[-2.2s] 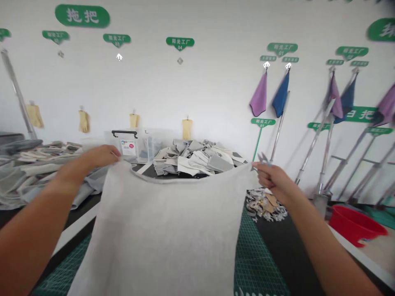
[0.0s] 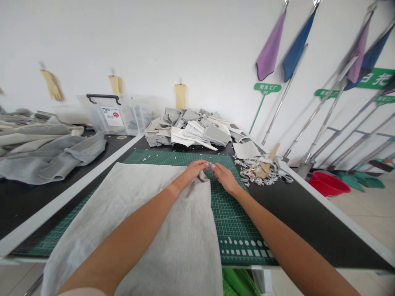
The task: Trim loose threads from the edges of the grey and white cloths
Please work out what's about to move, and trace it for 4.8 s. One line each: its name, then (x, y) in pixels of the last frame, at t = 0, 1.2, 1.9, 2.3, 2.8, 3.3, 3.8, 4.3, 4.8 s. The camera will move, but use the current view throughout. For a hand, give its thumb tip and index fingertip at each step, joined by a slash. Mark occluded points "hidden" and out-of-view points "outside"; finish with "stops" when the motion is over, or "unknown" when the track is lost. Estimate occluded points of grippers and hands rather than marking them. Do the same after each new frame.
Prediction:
large light grey cloth: (148, 230) (148, 230) (148, 230) (147, 230) (149, 229) (151, 214) (150, 205) (166, 198) (156, 182)
thread snips: hidden hidden hidden (211, 165) (217, 166) (220, 160) (220, 156) (223, 165) (227, 175)
left hand: (209, 163)/(210, 167) (210, 164)/(210, 167) (210, 164)/(210, 167) (210, 164)/(210, 167) (210, 164)/(212, 165) (213, 158)/(215, 160) (214, 151)/(215, 154) (206, 119)/(208, 123) (129, 12)/(135, 20)

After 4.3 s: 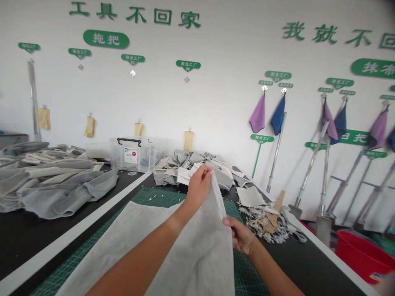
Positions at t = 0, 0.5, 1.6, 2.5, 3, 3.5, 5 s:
large light grey cloth: (173, 247) (171, 227) hidden (181, 257) (169, 259) (169, 259) (167, 256)
thread snips: (227, 213) (231, 225) hidden (226, 204) (225, 208) stops
left hand: (212, 172)/(214, 174) (177, 124)/(178, 125) unknown
right hand: (225, 218)/(234, 230) (227, 236)/(236, 234) unknown

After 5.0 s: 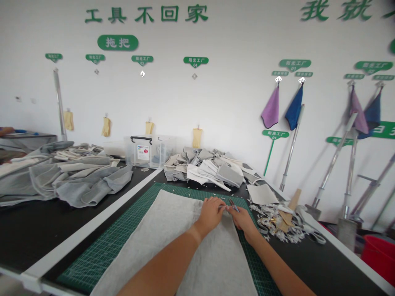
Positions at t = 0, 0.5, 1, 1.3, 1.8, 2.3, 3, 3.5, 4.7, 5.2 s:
large light grey cloth: (179, 247) (179, 250) (178, 254) (183, 263) (185, 270) (185, 269) (185, 272) stops
right hand: (227, 206)/(231, 213) (226, 206)/(232, 214) (228, 207)/(228, 209) (229, 205)/(231, 213) (228, 206)/(228, 209) (229, 206)/(229, 207) (229, 207)/(229, 208) (230, 208)/(229, 209) (231, 208)/(232, 210) (227, 209)/(225, 205)

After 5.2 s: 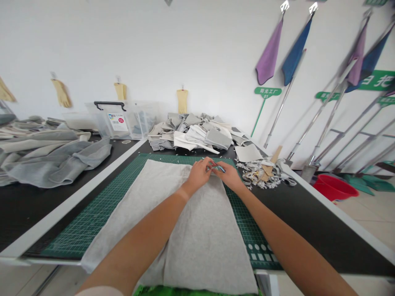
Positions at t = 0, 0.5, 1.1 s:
large light grey cloth: (176, 226) (177, 226) (188, 213)
thread snips: (220, 169) (224, 165) (244, 151)
left hand: (211, 170)/(214, 164) (213, 169)/(211, 170) (198, 150)/(197, 156)
right hand: (215, 169)/(213, 166) (219, 165)/(219, 167) (233, 150)/(234, 152)

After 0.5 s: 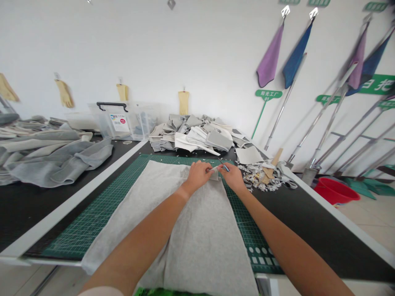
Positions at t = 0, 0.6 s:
large light grey cloth: (177, 228) (189, 215)
thread snips: (225, 167) (245, 154)
left hand: (215, 171)/(212, 172) (200, 151)/(199, 158)
right hand: (220, 167)/(220, 169) (234, 153)/(235, 155)

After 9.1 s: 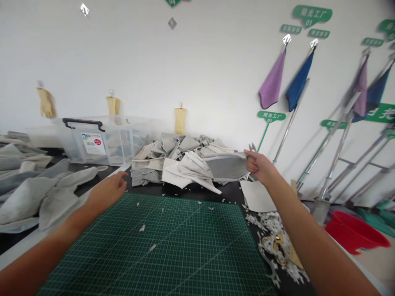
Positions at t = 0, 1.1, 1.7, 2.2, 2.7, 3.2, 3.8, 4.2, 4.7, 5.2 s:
small grey cloth: (227, 167) outside outside outside outside outside outside outside outside outside
thread snips: (253, 150) outside outside outside outside outside outside outside (154, 242) (155, 256)
right hand: (245, 150)/(257, 159) outside outside outside outside outside outside outside/(288, 291) (152, 250)/(154, 237) (153, 260)/(154, 251)

